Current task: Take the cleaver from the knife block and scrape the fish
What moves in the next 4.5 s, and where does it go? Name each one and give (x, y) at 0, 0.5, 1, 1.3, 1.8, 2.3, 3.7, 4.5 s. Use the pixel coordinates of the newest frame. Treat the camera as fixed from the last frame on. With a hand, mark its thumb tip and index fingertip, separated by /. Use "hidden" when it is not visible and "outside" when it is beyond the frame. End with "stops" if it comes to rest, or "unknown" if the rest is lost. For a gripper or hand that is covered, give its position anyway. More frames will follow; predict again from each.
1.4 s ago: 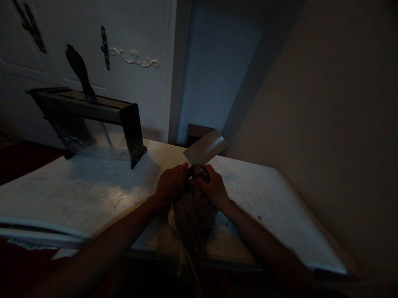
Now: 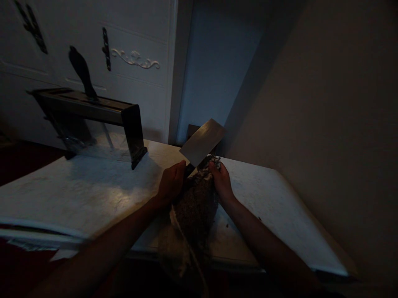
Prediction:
steel cleaver with dark handle: (201, 144) (208, 143) (216, 144) (221, 146) (244, 148) (235, 138) (226, 128) (230, 135)
left hand: (184, 161)/(184, 176) (190, 166)/(191, 176) (194, 168)/(197, 174) (199, 171)/(201, 172) (201, 178)/(202, 169) (201, 183)/(204, 175) (199, 185)/(196, 172) (197, 185)/(202, 170)
right hand: (210, 162)/(208, 162) (200, 166)/(196, 166) (194, 171)/(194, 173) (200, 166)/(200, 168) (214, 161)/(213, 162) (207, 167)/(202, 167) (199, 175)/(200, 174) (200, 169)/(199, 164)

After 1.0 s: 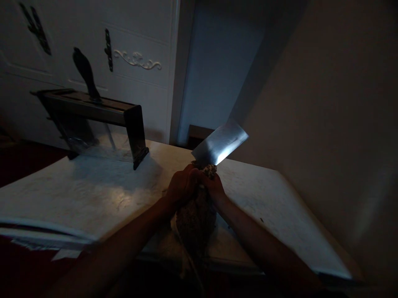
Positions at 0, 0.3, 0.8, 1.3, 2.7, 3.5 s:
steel cleaver with dark handle: (218, 145) (223, 146) (246, 148) (237, 139) (228, 128) (232, 136)
left hand: (195, 169)/(198, 174) (201, 171)/(202, 172) (203, 179)/(204, 170) (203, 184)/(205, 175) (201, 186)/(198, 172) (198, 185)/(204, 171)
right hand: (196, 172)/(196, 174) (202, 166)/(201, 168) (216, 162)/(215, 162) (209, 167)/(204, 167) (201, 175)/(202, 174) (202, 170)/(201, 165)

